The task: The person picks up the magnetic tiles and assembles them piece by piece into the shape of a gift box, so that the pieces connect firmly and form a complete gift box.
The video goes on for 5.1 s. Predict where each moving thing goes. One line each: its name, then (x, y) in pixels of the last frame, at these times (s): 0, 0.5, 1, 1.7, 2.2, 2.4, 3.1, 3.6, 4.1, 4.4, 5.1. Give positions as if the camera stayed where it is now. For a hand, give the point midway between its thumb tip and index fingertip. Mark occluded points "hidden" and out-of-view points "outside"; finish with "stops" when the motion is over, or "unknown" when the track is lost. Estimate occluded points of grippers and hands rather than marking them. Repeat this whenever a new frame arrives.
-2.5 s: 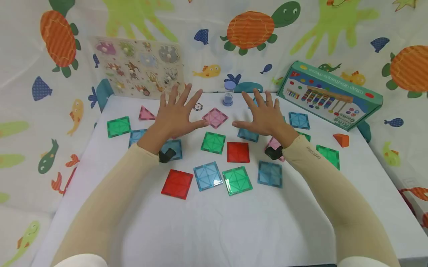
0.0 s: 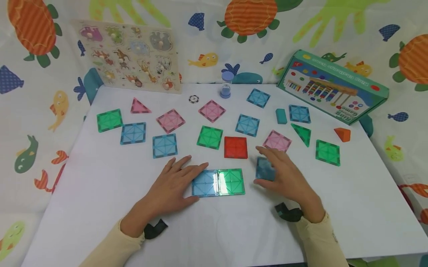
blue square magnetic tile: (265, 169) (269, 171) (257, 178) (253, 179) (255, 184) stops
red square magnetic tile: (235, 148) (235, 148) (235, 148) (235, 148) (235, 148) (236, 147) (245, 154) (255, 157) (252, 154) stops
pink square magnetic tile: (278, 142) (278, 142) (278, 142) (278, 142) (278, 142) (278, 142) (278, 142) (278, 142) (276, 142) (277, 139) (230, 158)
left hand: (199, 183) (194, 181) (193, 181) (188, 180) (189, 181) (189, 182) (194, 184) stops
right hand: (252, 168) (261, 172) (249, 179) (244, 180) (243, 158) (236, 148) (243, 153) (254, 157) (272, 141) (271, 138) (224, 156)

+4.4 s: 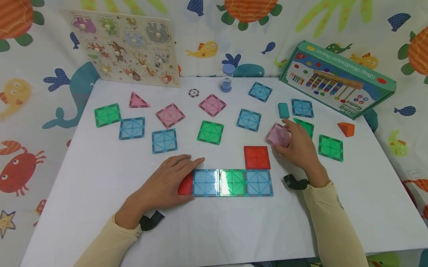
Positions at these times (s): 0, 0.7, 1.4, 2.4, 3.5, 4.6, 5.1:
pink square magnetic tile: (279, 136) (230, 155) stops
green square magnetic tile: (211, 132) (211, 132) (208, 133) (207, 157) stops
blue square magnetic tile: (165, 141) (165, 141) (165, 141) (164, 141) (184, 157) (182, 154) (185, 155)
blue square magnetic tile: (249, 120) (249, 120) (249, 120) (249, 120) (249, 120) (247, 119) (236, 128)
left hand: (193, 181) (193, 182) (192, 184) (164, 148) (182, 177) (183, 179) (187, 182)
right hand: (273, 134) (225, 153) (208, 130) (217, 157) (253, 174) (251, 119) (238, 126)

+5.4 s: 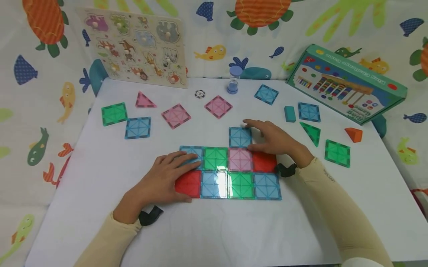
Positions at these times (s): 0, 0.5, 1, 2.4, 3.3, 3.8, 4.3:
pink square magnetic tile: (218, 107) (218, 107) (215, 109) (214, 133) stops
pink square magnetic tile: (176, 116) (176, 116) (176, 116) (173, 117) (241, 182) (218, 210) hidden
right hand: (243, 134) (228, 116) (211, 107) (169, 113) (238, 178) (214, 212) unknown

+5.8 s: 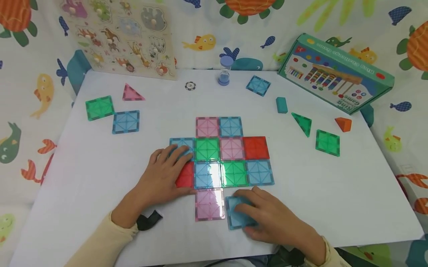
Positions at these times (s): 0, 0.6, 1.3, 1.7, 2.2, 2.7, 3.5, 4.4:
blue square magnetic tile: (259, 172) (259, 172) (259, 163) (259, 155) (255, 154) (249, 155) (243, 156) (255, 162)
red square magnetic tile: (256, 148) (256, 148) (250, 136) (249, 132) (247, 130) (241, 127) (238, 125) (242, 128)
pink square magnetic tile: (207, 127) (207, 127) (207, 127) (207, 127) (207, 127) (207, 127) (207, 127) (209, 115)
blue square magnetic tile: (240, 212) (236, 199) (231, 186) stops
left hand: (190, 174) (187, 170) (216, 172) (218, 172) unknown
right hand: (235, 220) (240, 193) (256, 146) (253, 141) (249, 141) (240, 139) (233, 136) (237, 134)

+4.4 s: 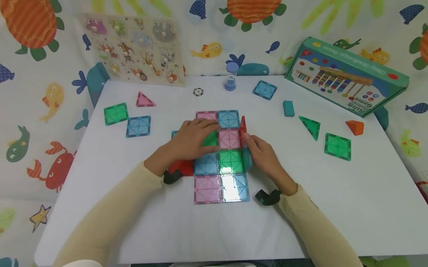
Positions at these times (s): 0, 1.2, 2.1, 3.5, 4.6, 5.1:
red square magnetic tile: (183, 167) (183, 167) (183, 167) (193, 164) (192, 155) (192, 155)
blue square magnetic tile: (175, 135) (175, 135) (183, 143) (192, 133) stops
pink square magnetic tile: (207, 116) (212, 126) (206, 123) stops
blue square magnetic tile: (235, 188) (235, 188) (235, 188) (235, 188) (239, 187) (240, 178)
left hand: (216, 139) (218, 118) (179, 127) (191, 151) (225, 194) (221, 184)

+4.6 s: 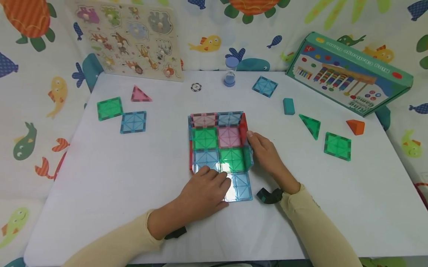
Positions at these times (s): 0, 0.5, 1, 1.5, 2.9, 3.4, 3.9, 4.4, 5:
pink square magnetic tile: hidden hidden (220, 171) (202, 172) stops
blue square magnetic tile: (238, 187) (240, 180) (239, 171) (233, 173) stops
blue square magnetic tile: (133, 122) (133, 122) (133, 122) (136, 122) (195, 125) (201, 126) stops
green square magnetic tile: (110, 108) (110, 108) (110, 108) (110, 108) (110, 108) (110, 108) (111, 109) (119, 111) (157, 129)
left hand: (224, 195) (219, 185) (218, 164) (136, 119) (191, 124) (197, 124) (131, 106) (117, 109) (154, 127)
right hand: (243, 135) (243, 137) (242, 136) (244, 157) (234, 156) unknown

